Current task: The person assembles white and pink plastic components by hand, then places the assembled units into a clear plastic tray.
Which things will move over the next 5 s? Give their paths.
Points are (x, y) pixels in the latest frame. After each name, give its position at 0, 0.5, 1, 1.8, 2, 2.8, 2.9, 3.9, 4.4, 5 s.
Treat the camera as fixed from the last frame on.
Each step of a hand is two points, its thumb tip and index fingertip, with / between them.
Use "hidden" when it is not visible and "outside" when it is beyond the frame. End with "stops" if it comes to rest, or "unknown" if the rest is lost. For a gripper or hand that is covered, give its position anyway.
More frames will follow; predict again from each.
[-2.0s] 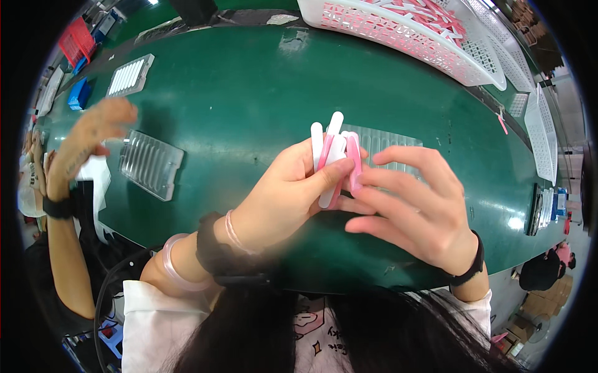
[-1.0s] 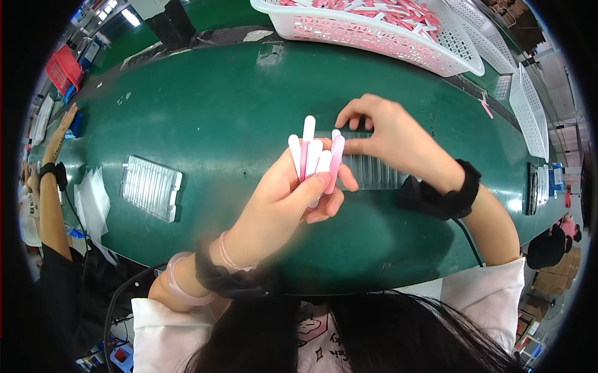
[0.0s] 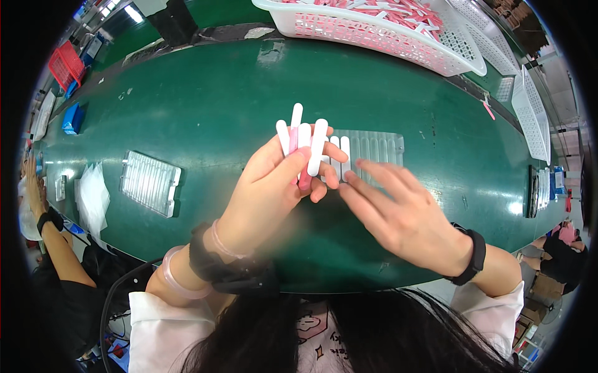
bunch of pink and white plastic sticks: (302, 147) (316, 151) (323, 161) (313, 150) (317, 153) (313, 152) (317, 157) (326, 167) (329, 173) (320, 167)
left hand: (307, 141)/(328, 128) (325, 155)/(339, 140) (333, 168)/(346, 144) (323, 152)/(334, 143) (326, 158)/(339, 144) (323, 156)/(333, 146) (322, 155)/(337, 148) (336, 170)/(342, 152) (345, 183)/(351, 155) (340, 173)/(339, 151)
right hand: (370, 206)/(353, 182) (384, 145)/(382, 130) (359, 180)/(361, 152) (368, 132)/(370, 126) (365, 144)/(359, 115) (382, 189)/(376, 172) (386, 198)/(378, 178) (356, 206)/(360, 190) (369, 176)/(363, 156) (402, 137)/(400, 129)

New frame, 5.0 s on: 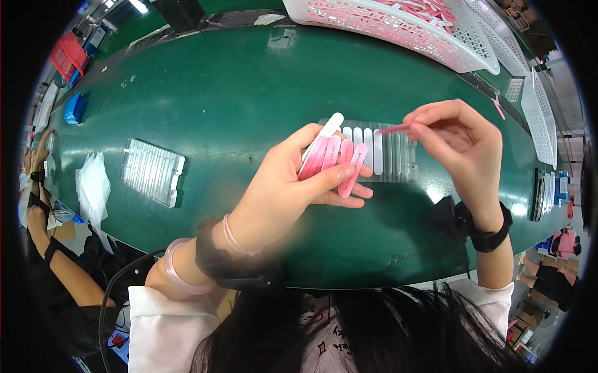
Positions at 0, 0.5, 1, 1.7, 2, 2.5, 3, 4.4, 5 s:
clear plastic slotted tray: (368, 151) (368, 151) (368, 151) (368, 151) (368, 151) (368, 151) (368, 151) (368, 151) (240, 101)
bunch of pink and white plastic sticks: (332, 158) (342, 161) (336, 159) (343, 170) (340, 172) (353, 181) (367, 204) (369, 214) (374, 222)
left hand: (353, 165)/(352, 142) (358, 168)/(358, 144) (355, 169)/(357, 147) (365, 178)/(369, 154) (360, 182)/(367, 160) (365, 198)/(377, 181) (378, 220)/(387, 215) (378, 225)/(386, 228) (376, 225)/(379, 239)
right hand: (419, 130)/(416, 122) (394, 187)/(398, 169) (416, 176)/(409, 159) (424, 138)/(424, 129) (413, 141)/(410, 121) (411, 182)/(403, 99) (401, 172)/(387, 134) (397, 173)/(379, 133) (300, 115)/(270, 26)

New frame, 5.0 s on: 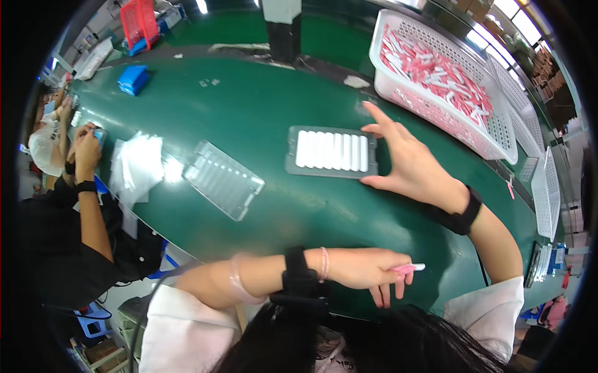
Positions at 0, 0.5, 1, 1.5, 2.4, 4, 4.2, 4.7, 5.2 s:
clear plastic slotted tray: (331, 152) (205, 84) (205, 84) (205, 84) (205, 84) hidden hidden hidden hidden
clear plastic slotted tray: (223, 180) (223, 180) (357, 158) (434, 222) stops
bunch of pink and white plastic sticks: (406, 269) (403, 254) (399, 240) (412, 226) (406, 217) (404, 235) (409, 237) (408, 239) (403, 231)
left hand: (408, 270)/(405, 282) (395, 281)/(389, 291) (407, 256)/(407, 255) (416, 240)/(420, 229) (411, 226)/(420, 212) (409, 237)/(418, 224) (412, 243)/(421, 231) (412, 243)/(419, 231) (409, 236)/(416, 222)
right hand: (372, 178)/(374, 103) (202, 141)/(206, 83) (365, 182)/(356, 122) (440, 239)/(448, 206) (428, 251)/(430, 228) (421, 265)/(425, 250) (437, 240)/(441, 214) (440, 233)/(435, 220) (429, 257)/(426, 233)

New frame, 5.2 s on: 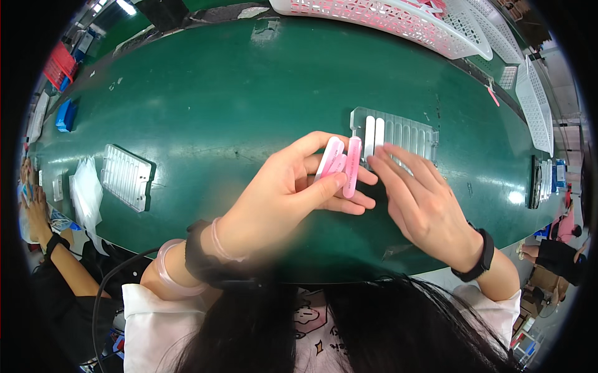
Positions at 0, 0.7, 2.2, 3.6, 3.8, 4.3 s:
bunch of pink and white plastic sticks: (338, 165) (339, 173) (350, 167) hidden hidden hidden
left hand: (346, 170)/(358, 147) (353, 177)/(358, 165) (351, 173)/(366, 164) (354, 184)/(367, 197) (354, 182)/(365, 196) (335, 6)/outside
right hand: (398, 190)/(382, 160) (421, 122)/(415, 113) (412, 188)/(404, 167) (424, 130)/(425, 120) (418, 160)/(426, 110) (372, 170)/(366, 88)

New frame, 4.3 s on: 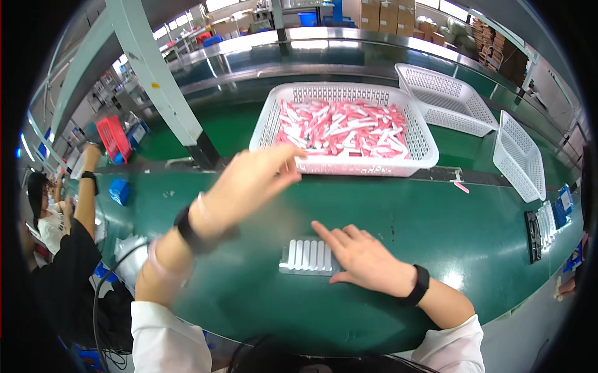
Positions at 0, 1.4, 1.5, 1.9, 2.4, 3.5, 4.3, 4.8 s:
bunch of pink and white plastic sticks: hidden (300, 96) (300, 90) (326, 175) (296, 260) (298, 268) (297, 271) (292, 269)
left hand: (294, 175)/(302, 158) (310, 99)/(304, 104) (313, 90)/(309, 97) (335, 170)/(338, 172) (305, 266)/(303, 266) (295, 277)/(309, 272) (301, 279)/(309, 270) (299, 275)/(306, 267)
right hand: (340, 277)/(325, 223) (327, 273)/(314, 224) (328, 273)/(315, 225) (341, 282)/(323, 236) (347, 259)/(350, 239) (324, 279)/(322, 261) (354, 268)/(353, 243) (326, 274)/(325, 260)

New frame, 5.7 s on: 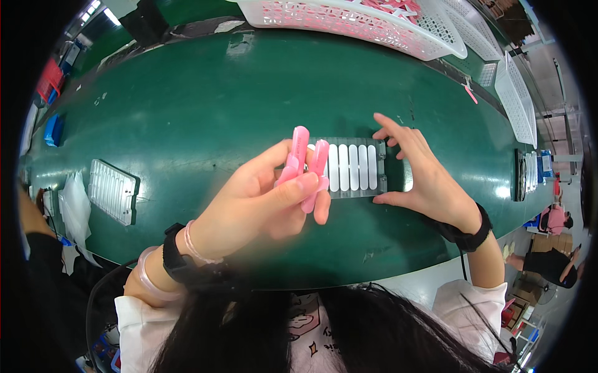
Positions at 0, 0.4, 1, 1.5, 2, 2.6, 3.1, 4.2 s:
clear plastic slotted tray: (341, 168) (208, 112) (101, 98) (101, 98) (101, 98) hidden hidden hidden
clear plastic slotted tray: (112, 191) (112, 191) (112, 191) (244, 141) (366, 154) (358, 150) stops
bunch of pink and white plastic sticks: (305, 168) (338, 235) (333, 264) (331, 234) (310, 169) (285, 157) (295, 157) (290, 163)
left hand: (312, 172)/(322, 168) (344, 248)/(367, 243) (341, 273)/(333, 286) (338, 237)/(344, 248) (329, 186)/(338, 174) (314, 169)/(312, 163) (302, 156)/(322, 157) (300, 157)/(317, 147)
right hand: (383, 194)/(381, 113) (261, 133)/(244, 47) (117, 205)/(91, 151) (291, 159)/(233, 100) (376, 181)/(363, 129) (367, 138)/(359, 123) (352, 199)/(335, 171) (369, 176)/(355, 151)

